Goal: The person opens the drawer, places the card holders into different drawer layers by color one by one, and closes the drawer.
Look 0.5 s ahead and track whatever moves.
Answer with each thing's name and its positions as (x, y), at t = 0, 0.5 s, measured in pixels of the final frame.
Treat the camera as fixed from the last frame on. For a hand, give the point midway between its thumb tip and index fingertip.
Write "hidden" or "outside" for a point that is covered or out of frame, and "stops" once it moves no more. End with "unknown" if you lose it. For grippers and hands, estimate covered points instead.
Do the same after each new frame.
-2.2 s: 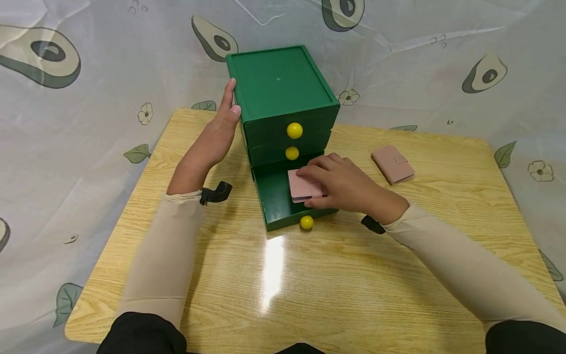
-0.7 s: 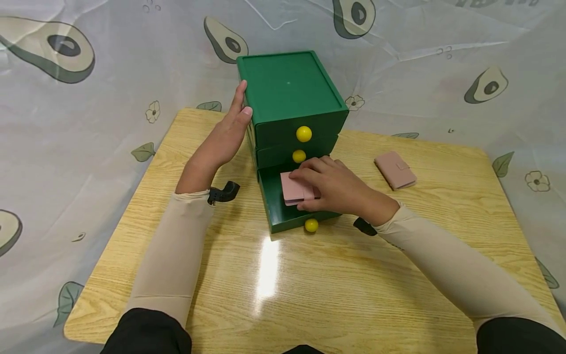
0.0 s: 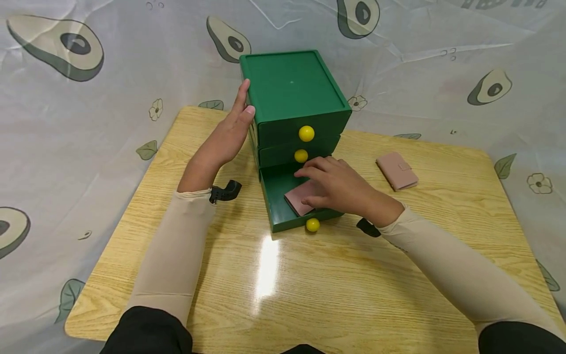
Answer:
right hand: (295, 189) (306, 187)

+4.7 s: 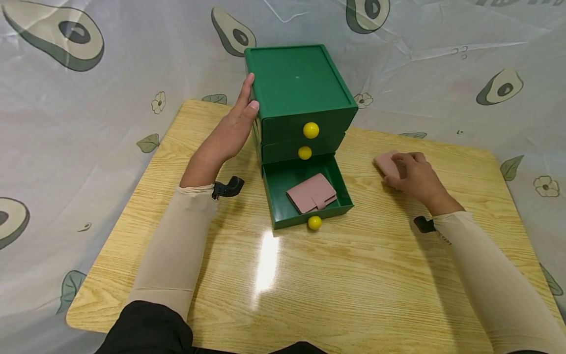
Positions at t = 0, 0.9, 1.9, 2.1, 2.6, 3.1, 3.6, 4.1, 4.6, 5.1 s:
pink card holder: (392, 167) (379, 165) (370, 165) (367, 165) (363, 165) (359, 167) (356, 167) (353, 168) (348, 171) (340, 172)
right hand: (382, 168) (372, 166) (361, 168) (360, 169) (357, 170) (354, 171) (350, 172) (348, 174) (342, 177) (333, 179)

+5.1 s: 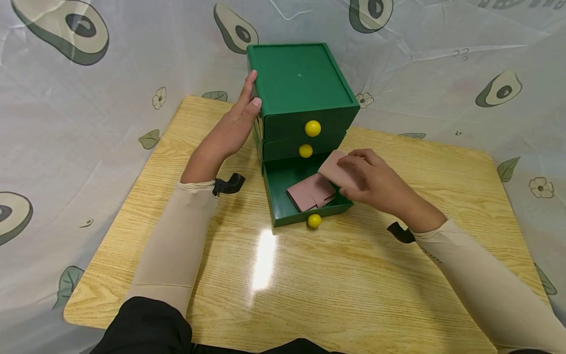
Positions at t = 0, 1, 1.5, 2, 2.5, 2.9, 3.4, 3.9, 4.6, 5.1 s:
pink card holder: (341, 171) (324, 176) (316, 179) (311, 183) (308, 183) (306, 181) (301, 180) (300, 194) stops
right hand: (333, 177) (319, 182) (311, 186) (307, 189) (304, 190) (302, 189) (297, 187) (299, 186) (305, 188) (316, 203)

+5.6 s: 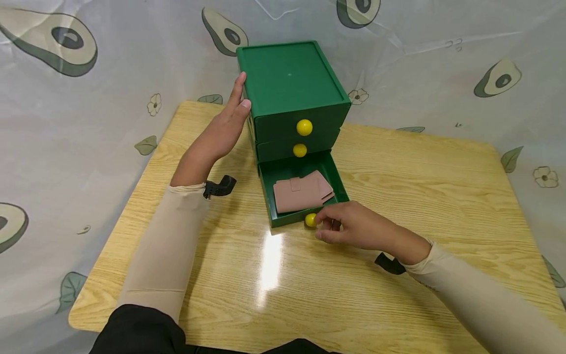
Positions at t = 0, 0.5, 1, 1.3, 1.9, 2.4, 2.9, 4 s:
pink card holder: (296, 195) (296, 195) (296, 195) (296, 195) (296, 195) (297, 190) (293, 183) hidden
green drawer with yellow knob: (302, 192) (302, 192) (302, 192) (302, 192) (303, 191) (303, 188) (299, 180) (295, 166)
right hand: (310, 232) (310, 242) (311, 238) (311, 233) (306, 227) (305, 222) (301, 213) (291, 178)

